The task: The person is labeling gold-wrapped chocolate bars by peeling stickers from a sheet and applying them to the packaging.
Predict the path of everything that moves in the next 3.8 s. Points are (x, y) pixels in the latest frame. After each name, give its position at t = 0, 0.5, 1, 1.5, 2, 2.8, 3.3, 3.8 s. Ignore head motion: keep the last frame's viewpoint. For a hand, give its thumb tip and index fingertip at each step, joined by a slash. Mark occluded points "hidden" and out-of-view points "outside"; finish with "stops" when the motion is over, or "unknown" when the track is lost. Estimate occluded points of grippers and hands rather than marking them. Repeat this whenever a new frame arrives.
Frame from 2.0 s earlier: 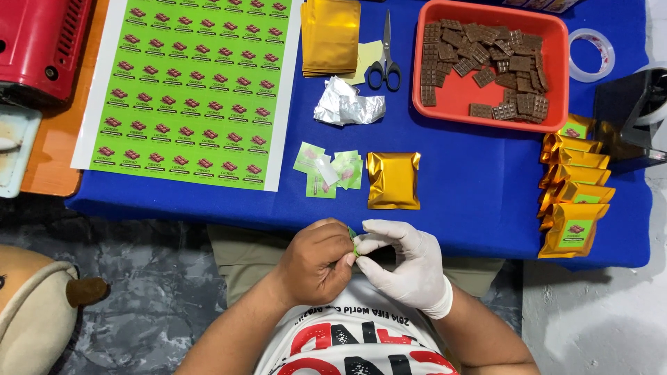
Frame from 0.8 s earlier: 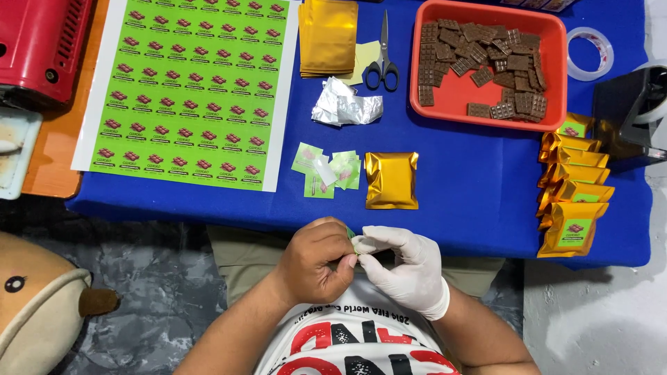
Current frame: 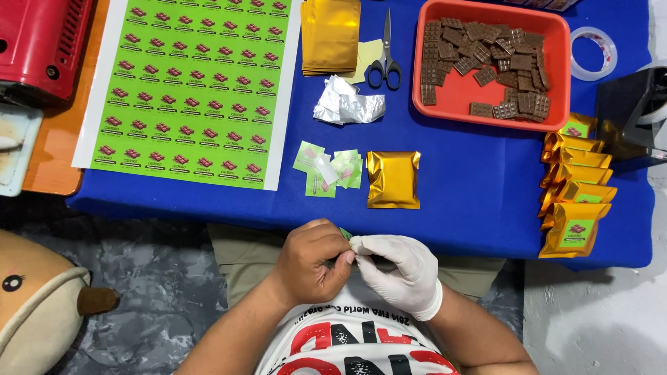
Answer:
green label sticker: (347, 235) (347, 234) (346, 232) (345, 232) (348, 236) (352, 248) (353, 242) (355, 232)
left hand: (351, 252)/(348, 260) (349, 251)/(343, 261) (349, 250)/(344, 259) (351, 250)/(346, 259) (347, 251)/(349, 257) (348, 243)/(348, 236) (306, 216)/(311, 214) (344, 235)/(333, 256)
right hand: (358, 253)/(362, 242) (356, 254)/(362, 242) (359, 254)/(373, 227) (356, 255)/(375, 220) (358, 254)/(391, 201) (361, 247)/(387, 199) (369, 245)/(387, 206) (356, 252)/(371, 233)

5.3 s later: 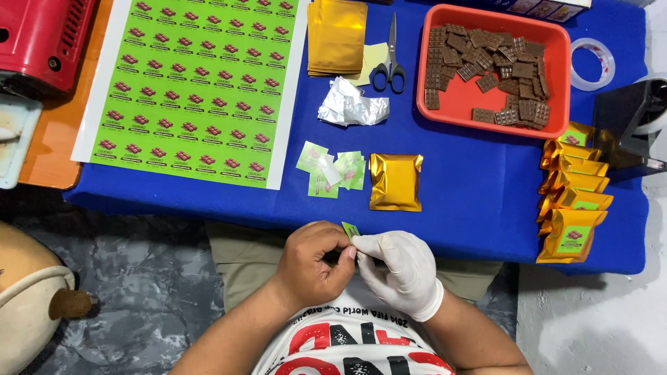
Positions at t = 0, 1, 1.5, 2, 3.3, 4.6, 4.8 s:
right hand: (363, 253)/(383, 239) (364, 249)/(389, 229) (361, 253)/(382, 245) (366, 250)/(391, 225) (371, 242)/(399, 219) (364, 247)/(384, 232) (369, 243)/(392, 222)

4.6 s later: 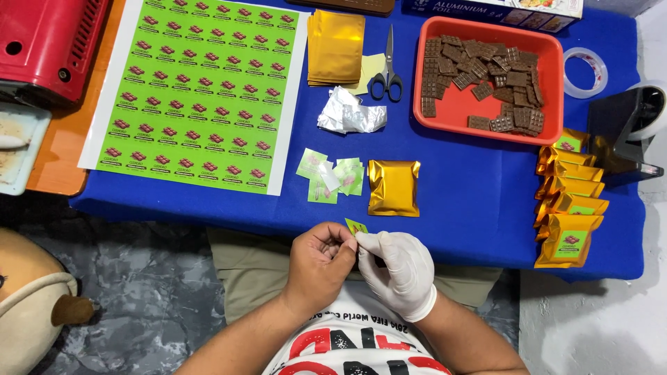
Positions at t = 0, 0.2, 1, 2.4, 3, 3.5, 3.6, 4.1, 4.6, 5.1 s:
green label sticker: (356, 229) (358, 230) (361, 235) (365, 234) (413, 199) (417, 200) (416, 199) (404, 191) (402, 196) (395, 198)
pale yellow sticker backing paper: hidden hidden hidden (356, 237) (343, 153) (377, 91) (378, 95) stops
left hand: (353, 242)/(354, 243) (353, 244)/(354, 246) (358, 253)/(358, 256) (349, 241)/(348, 240) (328, 163)/(327, 166) (362, 85)/(359, 90) (356, 86)/(348, 79) (414, 216)/(386, 205) (398, 207)/(388, 207) (383, 194)/(378, 200)
right hand: (363, 250)/(382, 234) (367, 246)/(390, 224) (370, 245)/(390, 199) (379, 230)/(404, 189) (434, 200)/(472, 164) (436, 201)/(471, 164) (435, 200)/(470, 163) (424, 193)/(457, 162) (416, 203)/(439, 177) (421, 196)/(422, 181)

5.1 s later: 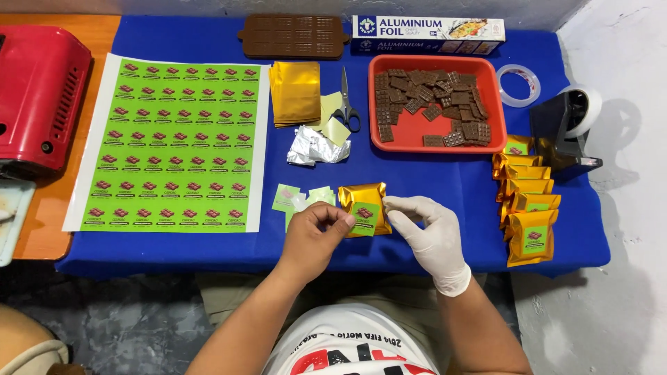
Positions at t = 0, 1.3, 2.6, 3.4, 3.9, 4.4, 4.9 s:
green label sticker: (364, 219) (396, 190) (369, 207) stops
left hand: (351, 217)/(349, 223) (371, 230)/(373, 202) (355, 200)/(351, 208) stops
right hand: (386, 214)/(385, 200) (406, 183)/(406, 193) (379, 196)/(381, 207) (376, 198)/(379, 207) stops

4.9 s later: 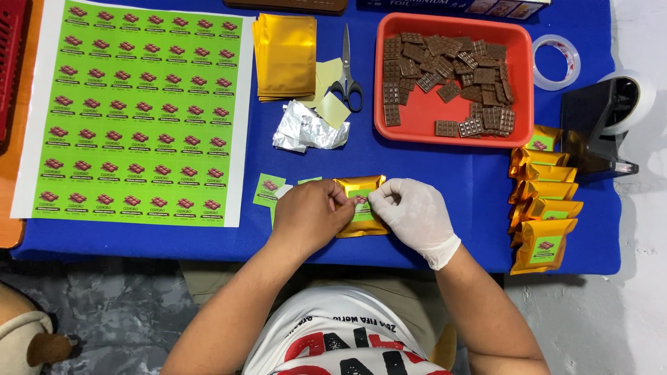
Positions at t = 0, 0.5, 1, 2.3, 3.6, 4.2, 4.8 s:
left hand: (349, 203)/(340, 208) (348, 202)/(341, 204) (349, 204)/(345, 197) (354, 214)/(355, 193) (349, 222)/(346, 189) (338, 229)/(331, 184) (332, 233)/(328, 185)
right hand: (372, 197)/(376, 206) (371, 196)/(377, 206) (372, 197)/(377, 205) (368, 215)/(365, 201) (358, 252)/(371, 195) (358, 256)/(365, 200) (353, 267)/(352, 212)

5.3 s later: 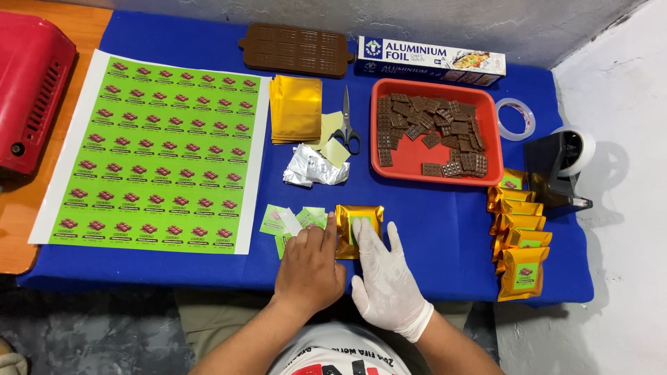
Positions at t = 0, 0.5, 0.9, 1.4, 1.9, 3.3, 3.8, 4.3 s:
left hand: (334, 263)/(331, 216) (336, 263)/(331, 217) (336, 263)/(331, 217) (337, 264)/(348, 223) (342, 264)/(348, 221) (355, 230)/(350, 214) (342, 214)/(346, 227) (345, 221)/(348, 223)
right hand: (355, 277)/(361, 229) (358, 266)/(359, 215) (356, 276)/(359, 228) (350, 278)/(362, 233) (357, 264)/(375, 215) (373, 229)/(378, 207) (381, 219)/(377, 234) (380, 218)/(376, 230)

